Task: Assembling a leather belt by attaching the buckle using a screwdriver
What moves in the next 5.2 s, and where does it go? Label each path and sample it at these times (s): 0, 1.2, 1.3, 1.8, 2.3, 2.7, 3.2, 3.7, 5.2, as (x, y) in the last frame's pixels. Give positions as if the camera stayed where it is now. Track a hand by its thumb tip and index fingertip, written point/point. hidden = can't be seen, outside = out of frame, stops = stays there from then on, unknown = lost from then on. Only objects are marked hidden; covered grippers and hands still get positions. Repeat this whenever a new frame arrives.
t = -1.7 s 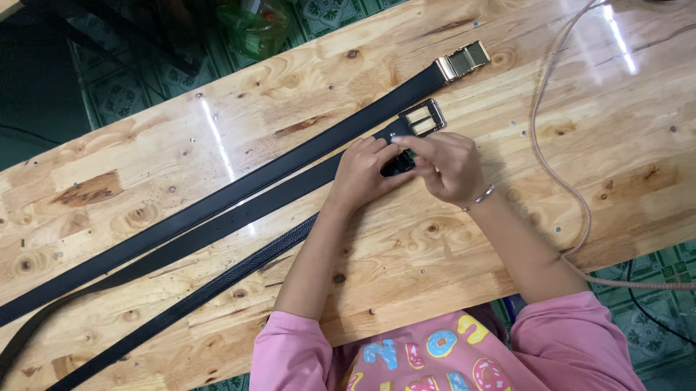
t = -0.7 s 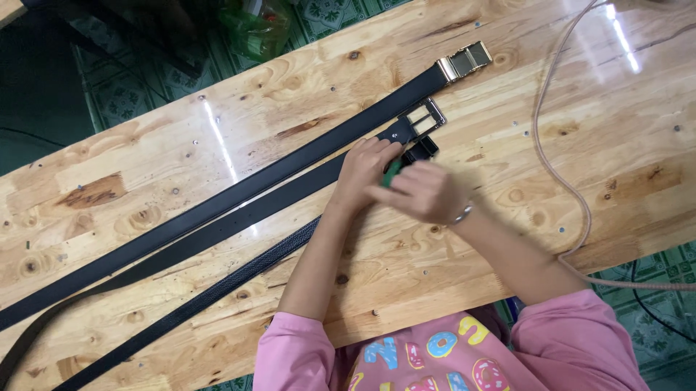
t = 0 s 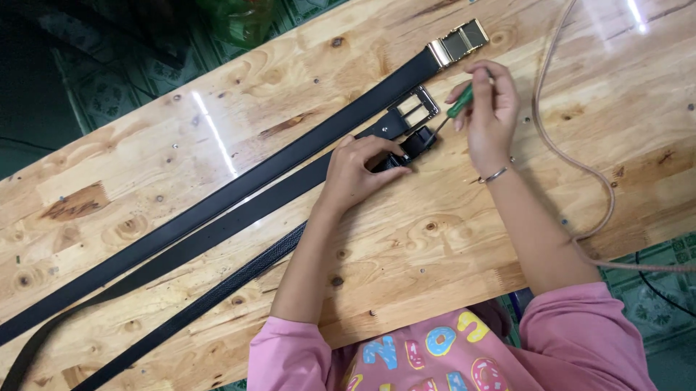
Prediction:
green-handled screwdriver: (456, 109) (432, 113) (431, 113) (433, 113) (447, 107) (446, 111) (434, 116) (424, 136) (507, 75)
left hand: (412, 172)/(403, 154) (405, 159)/(394, 149) (405, 159)/(394, 149) (409, 163)/(398, 149) (415, 164)/(405, 151) (406, 166)/(405, 158) (401, 171)/(395, 149) (402, 172)/(396, 147) (433, 206)/(411, 160)
right hand: (482, 74)/(471, 71) (447, 76)/(442, 81) (446, 77)/(441, 82) (452, 77)/(449, 81) (471, 70)/(462, 76) (464, 71)/(457, 78) (452, 81)/(445, 86) (431, 121)/(429, 115) (553, 45)/(538, 46)

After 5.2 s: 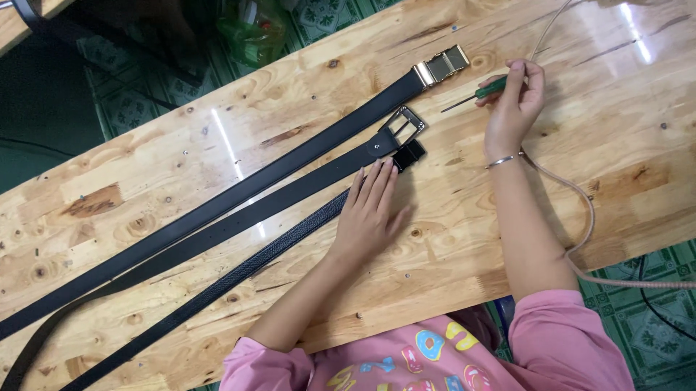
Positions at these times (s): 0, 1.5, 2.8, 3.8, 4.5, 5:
green-handled screwdriver: (483, 92) (476, 101) (443, 111) (442, 118) (453, 116) (456, 118)
black belt with pin buckle: (234, 223) (234, 223) (213, 237) (217, 235) (209, 240) (210, 240)
left hand: (414, 208)/(394, 166) (398, 191)/(409, 178) (413, 195)/(388, 149) stops
right hand: (521, 66)/(509, 67) (507, 70)/(499, 74) (465, 92)/(467, 90) (455, 100)/(457, 98) (445, 108)/(449, 98) (446, 108)/(451, 101)

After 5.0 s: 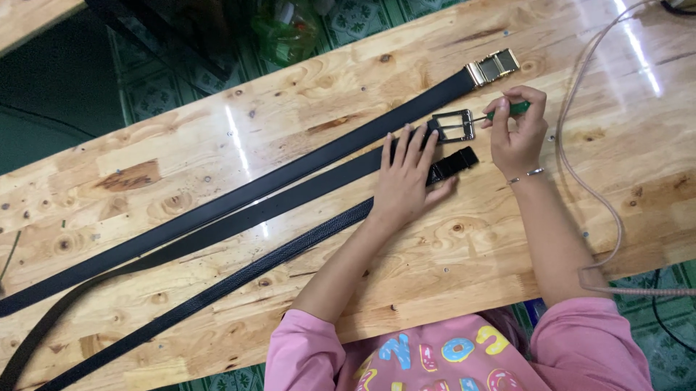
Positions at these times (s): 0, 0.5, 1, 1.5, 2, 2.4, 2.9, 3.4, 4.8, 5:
green-handled screwdriver: (513, 109) (504, 115) (513, 112) (515, 109) (506, 113) (514, 106) (470, 131) (459, 135) (449, 124) (456, 124)
black belt with pin buckle: (244, 220) (246, 216) (249, 214) (252, 212) (253, 211) (252, 213) (251, 213) (251, 210) stops
left hand: (458, 181)/(438, 133) (457, 179)/(439, 130) (457, 178)/(443, 131) (455, 177)/(444, 130) (455, 177)/(444, 130) (455, 177)/(444, 131) (447, 175)/(431, 150) (443, 171)/(431, 151) (437, 167)/(429, 152) (436, 167)/(429, 150)
right hand: (504, 99)/(510, 93) (494, 107)/(497, 101) (502, 103)/(502, 99) (507, 100)/(507, 94) (496, 102)/(497, 98) (506, 98)/(508, 91) (462, 123)/(467, 116) (444, 133)/(446, 125) (450, 129)/(454, 113) (452, 128)/(461, 116)

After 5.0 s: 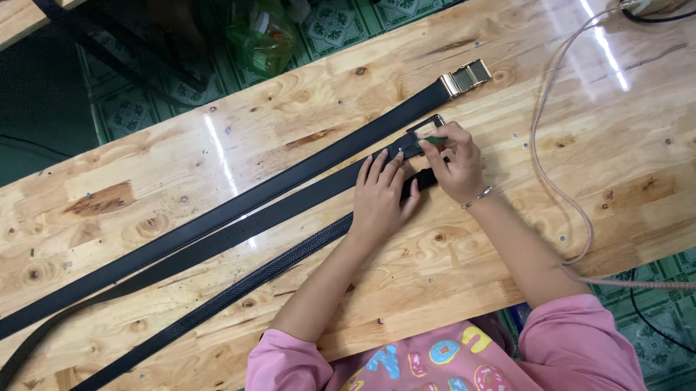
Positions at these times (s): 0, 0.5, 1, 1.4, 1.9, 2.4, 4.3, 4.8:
right hand: (428, 144)/(437, 132) (428, 134)/(441, 127) (422, 137)/(436, 112) (430, 137)/(444, 117) (428, 141)/(439, 123) (423, 145)/(430, 128) (413, 135)/(453, 103) (438, 110)/(457, 98)

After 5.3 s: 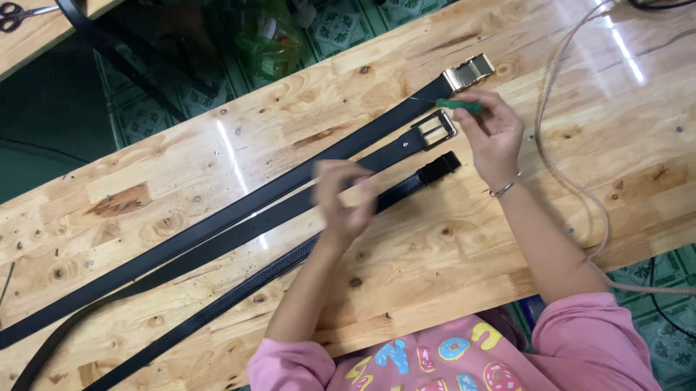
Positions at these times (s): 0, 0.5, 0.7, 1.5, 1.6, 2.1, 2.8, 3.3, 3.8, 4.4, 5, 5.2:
green-handled screwdriver: (446, 103) (463, 112) (470, 111) (437, 133) (434, 134) (438, 131) (436, 134) (437, 133) (426, 146) (424, 149) (422, 137) (420, 134)
left hand: (363, 189)/(362, 182) (417, 184)/(413, 182) (417, 183)/(413, 182) (404, 172)/(406, 152) (403, 172)/(407, 152) (404, 170)/(408, 151) (403, 171)/(407, 152) (403, 173)/(406, 153) (408, 177)/(401, 171) (406, 177)/(398, 177) (408, 178)/(398, 177) (407, 177)/(400, 170)
right hand: (455, 106)/(461, 98) (469, 107)/(472, 106) (463, 106)/(469, 104) (441, 135)/(439, 128) (436, 136)/(434, 128) (439, 133)/(437, 127) (436, 134)/(435, 128) (440, 133)/(436, 127) (428, 147)/(424, 140) (416, 151)/(416, 142) (424, 141)/(436, 117) (425, 139)/(421, 118)

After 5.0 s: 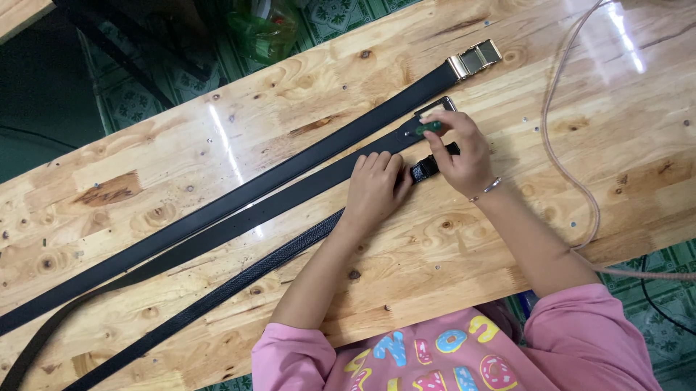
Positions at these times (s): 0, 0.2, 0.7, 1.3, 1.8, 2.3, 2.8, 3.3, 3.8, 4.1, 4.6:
green-handled screwdriver: (425, 128) (423, 125) (420, 124) (426, 118) (419, 120) (427, 113) (424, 114) (428, 114) (449, 110) (446, 107) hidden
left hand: (408, 171)/(398, 169) (408, 170)/(401, 162) (397, 159)/(398, 141) (397, 160)/(398, 141) (397, 159)/(398, 141) (397, 161)/(398, 142) (396, 160)/(398, 142) (398, 162)/(398, 143) (398, 161)/(399, 142) (399, 161)/(400, 140) (423, 151)/(416, 137)
right hand: (427, 132)/(440, 107) (428, 131)/(425, 108) (432, 126)/(421, 108) (426, 121)/(424, 102) (426, 118)/(417, 98) (425, 111)/(427, 96) (423, 112)/(421, 95) (426, 116)/(425, 100) (449, 104)/(455, 90) (444, 104)/(447, 88) (424, 134)/(416, 125)

